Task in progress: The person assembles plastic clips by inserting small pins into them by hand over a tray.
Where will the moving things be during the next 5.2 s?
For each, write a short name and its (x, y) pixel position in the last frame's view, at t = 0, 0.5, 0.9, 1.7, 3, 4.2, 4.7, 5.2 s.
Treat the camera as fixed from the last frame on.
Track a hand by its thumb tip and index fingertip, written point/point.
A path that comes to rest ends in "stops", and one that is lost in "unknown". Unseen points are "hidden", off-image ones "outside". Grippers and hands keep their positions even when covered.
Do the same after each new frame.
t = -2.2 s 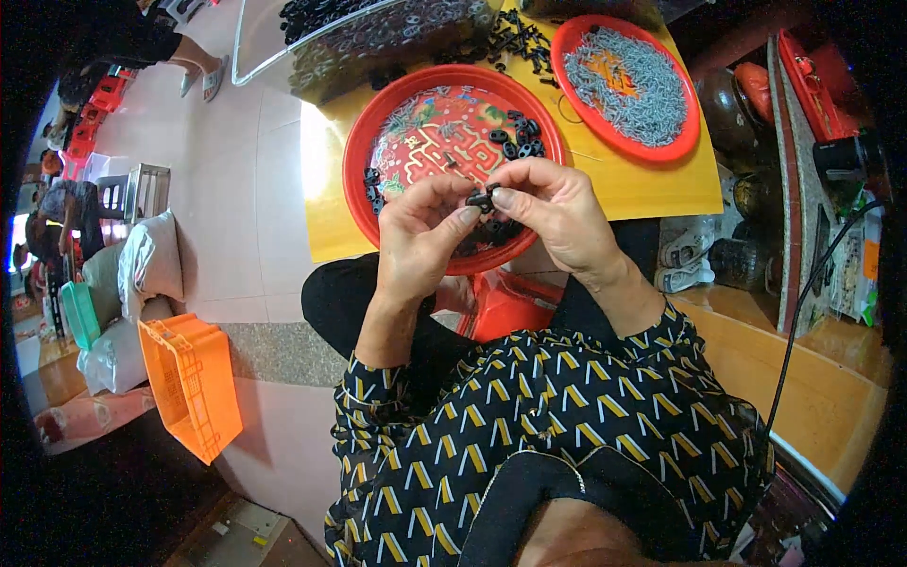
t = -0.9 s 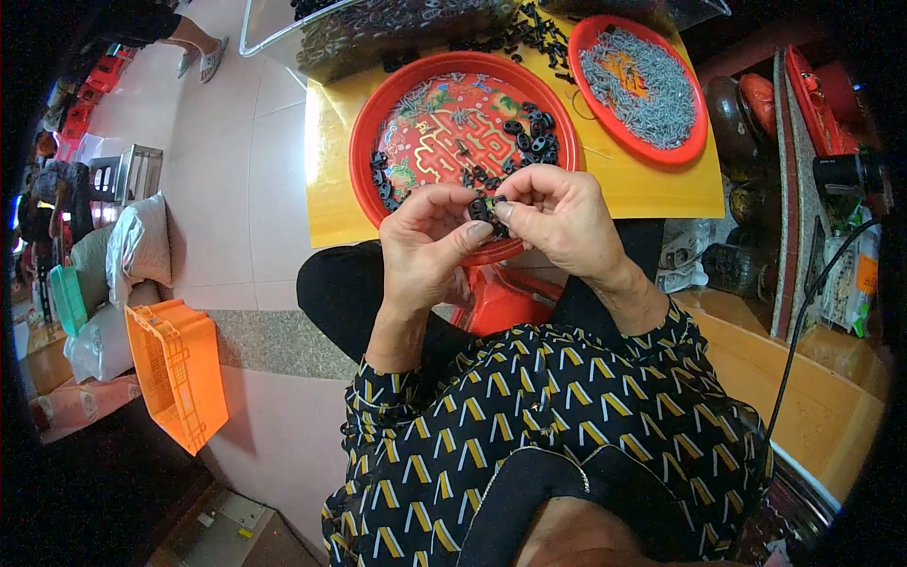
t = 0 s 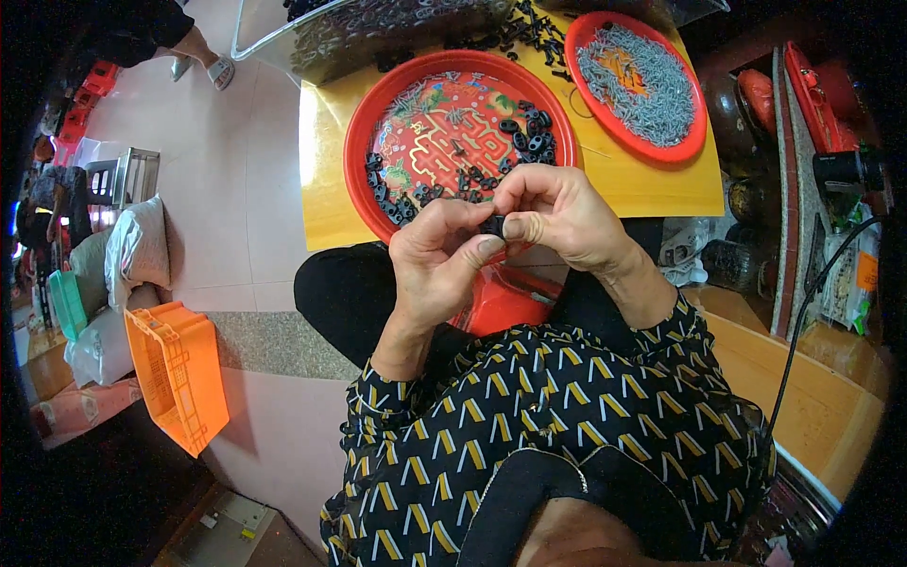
black plastic clip: (492, 225) (494, 223) (479, 216) (476, 215) (475, 214) (482, 217) (472, 204) (470, 203)
left hand: (501, 241)/(490, 213) (502, 239)/(491, 217) (485, 235)/(470, 198) (479, 232)/(465, 211) (472, 239)/(465, 208) (480, 231)/(467, 207) (473, 222)/(460, 195) (474, 218)/(454, 199)
right hand: (505, 226)/(502, 209) (503, 230)/(500, 214) (506, 202)/(491, 199) (492, 222)/(476, 196) (493, 219)/(481, 202) (497, 219)/(496, 205) (499, 214)/(493, 203) (490, 213)/(483, 205)

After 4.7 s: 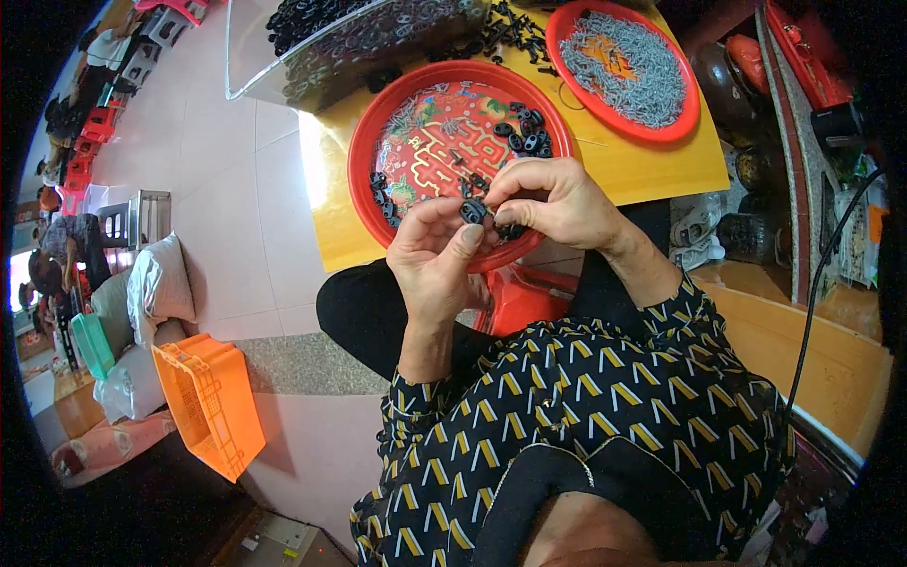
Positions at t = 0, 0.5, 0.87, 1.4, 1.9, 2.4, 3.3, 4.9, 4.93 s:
right hand: (500, 218)/(493, 207) (491, 218)/(484, 210) (490, 210)/(483, 205) (491, 226)/(476, 212) (492, 214)/(480, 201) (493, 225)/(473, 204) (488, 215)/(482, 197) (481, 209)/(476, 208) (479, 208)/(475, 209)

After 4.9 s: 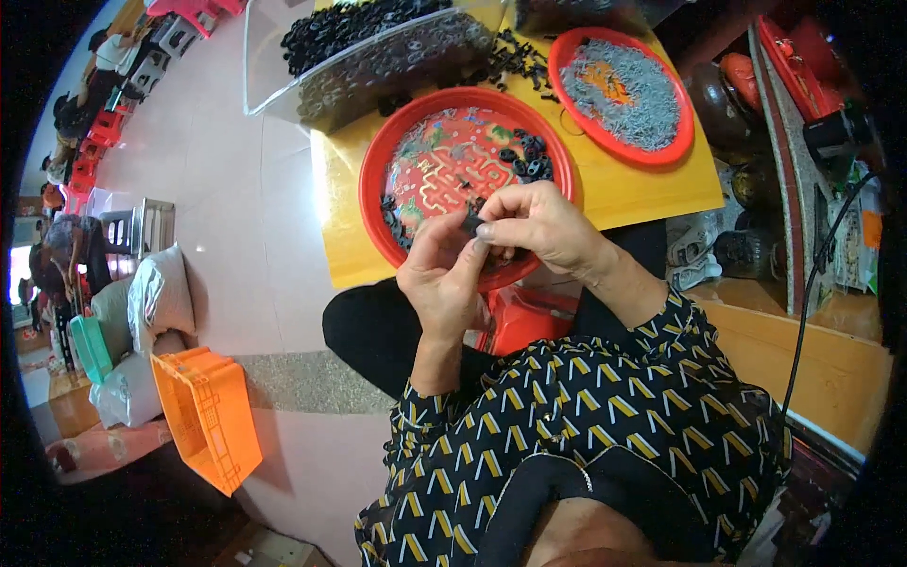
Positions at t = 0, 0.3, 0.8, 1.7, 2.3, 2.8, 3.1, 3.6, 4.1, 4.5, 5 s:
black plastic clip: (472, 224) (528, 56) hidden hidden hidden hidden hidden hidden hidden hidden hidden
left hand: (479, 242)/(457, 215) (467, 246)/(445, 215) (442, 243)/(431, 226) (449, 218)/(442, 204) (473, 218)/(480, 200) (456, 229)/(449, 214) (446, 230)/(439, 217) (448, 232)/(443, 222) (462, 236)/(454, 224) stops
right hand: (483, 232)/(480, 232) (548, 61)/(543, 69) (542, 120)/(542, 124) (494, 149)/(491, 142) (512, 173)/(514, 171) (496, 186)/(489, 182) (500, 186)/(499, 177) (483, 220)/(481, 212) (479, 230)/(477, 225) stops

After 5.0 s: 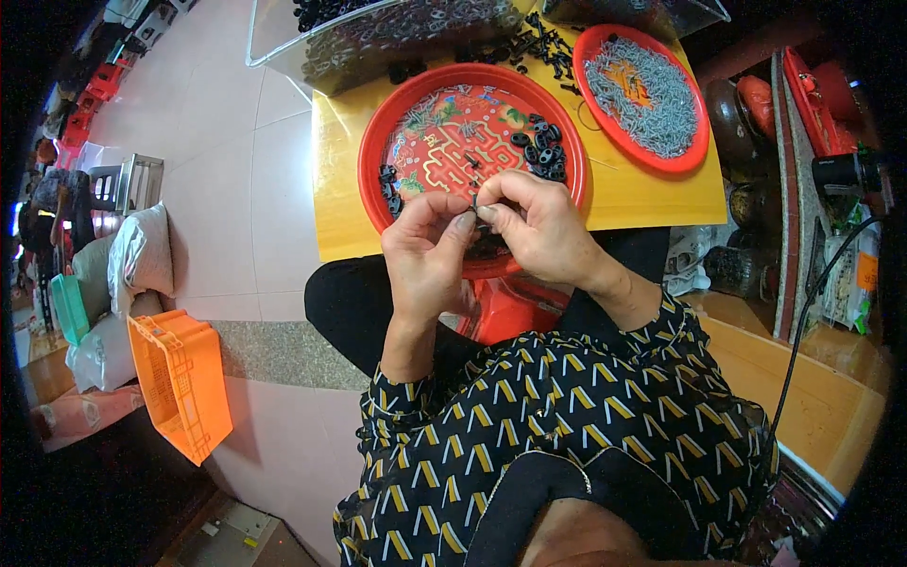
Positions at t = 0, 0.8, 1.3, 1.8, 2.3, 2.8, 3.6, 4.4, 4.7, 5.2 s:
black plastic clip: hidden hidden hidden hidden hidden hidden hidden (500, 178) (483, 210) (483, 216)
small black plastic pin: (475, 210) (481, 205) (480, 204) (483, 217) (488, 217) (489, 215) (541, 190) (545, 183) (514, 200) (502, 212)
left hand: (471, 216)/(466, 205) (470, 221)/(465, 210) (475, 222)/(469, 212) (473, 213)/(469, 205) (469, 215)/(476, 206) (475, 218)/(479, 211) (488, 203)/(486, 185) (495, 181)/(501, 160) (476, 216)/(479, 190) (473, 221)/(480, 196)
right hand: (486, 211)/(487, 206) (496, 202)/(490, 202) (491, 201)/(486, 203) (490, 217)/(478, 205) (498, 220)/(498, 206) (496, 224)/(498, 214) (549, 196)/(543, 184) (556, 183)/(544, 176) (523, 204)/(513, 193) (511, 218)/(507, 207)

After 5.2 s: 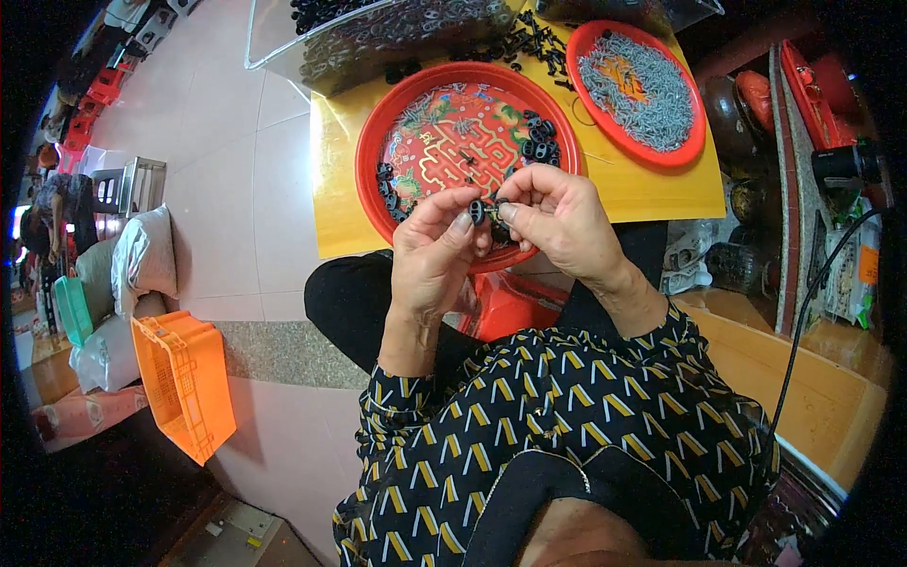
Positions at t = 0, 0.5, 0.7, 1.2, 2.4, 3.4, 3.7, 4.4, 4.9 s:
black plastic clip: (478, 211) (487, 214) (485, 213) (470, 207) (472, 210) (481, 213) (480, 215) (491, 227) (492, 226)
left hand: (467, 216)/(475, 192) (485, 225)/(485, 196) (483, 222)/(483, 196) (469, 215)/(469, 189) (468, 218)/(469, 193) (477, 225)/(477, 198) (476, 229)/(475, 197) (483, 237)/(484, 208) (491, 239)/(488, 214)
right hand: (505, 212)/(501, 202) (504, 216)/(503, 208) (502, 213)/(498, 203) (512, 199)/(504, 196) (510, 200)/(503, 192) (495, 213)/(492, 203) (497, 211)/(488, 203) (504, 224)/(499, 214) (504, 233)/(496, 217)

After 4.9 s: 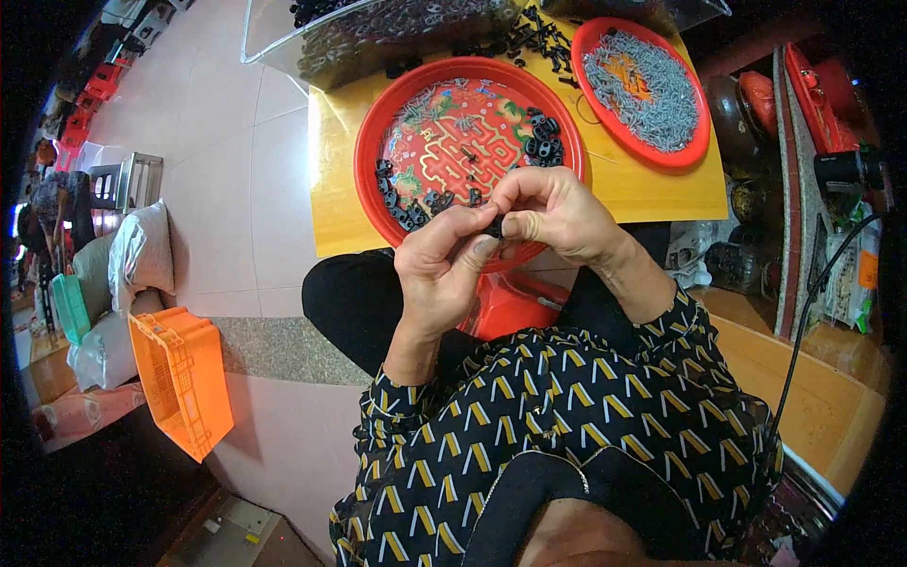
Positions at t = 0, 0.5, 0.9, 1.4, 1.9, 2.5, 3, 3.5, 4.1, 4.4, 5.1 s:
black plastic clip: (495, 227) (504, 239) (492, 218) (482, 212) hidden hidden hidden hidden hidden hidden hidden
small black plastic pin: hidden hidden hidden hidden hidden hidden hidden hidden (527, 169) (519, 178) (497, 210)
left hand: (493, 240)/(491, 214) (497, 249)/(500, 227) (491, 230)/(486, 194) (474, 226)/(471, 191) (468, 233)/(461, 210) (466, 227)/(463, 204) (444, 160)/(446, 146) (467, 150)/(465, 139) (466, 164)/(472, 150) (472, 203)/(476, 194) (469, 218)/(469, 206)
right hand: (507, 234)/(499, 217) (519, 245)/(506, 229) (509, 221)/(498, 216) (507, 208)/(496, 207) outside (527, 97)/(528, 92) (531, 116)/(530, 109) (530, 156)/(526, 142) (536, 172)/(532, 163) (527, 182)/(515, 170) (502, 221)/(495, 203)

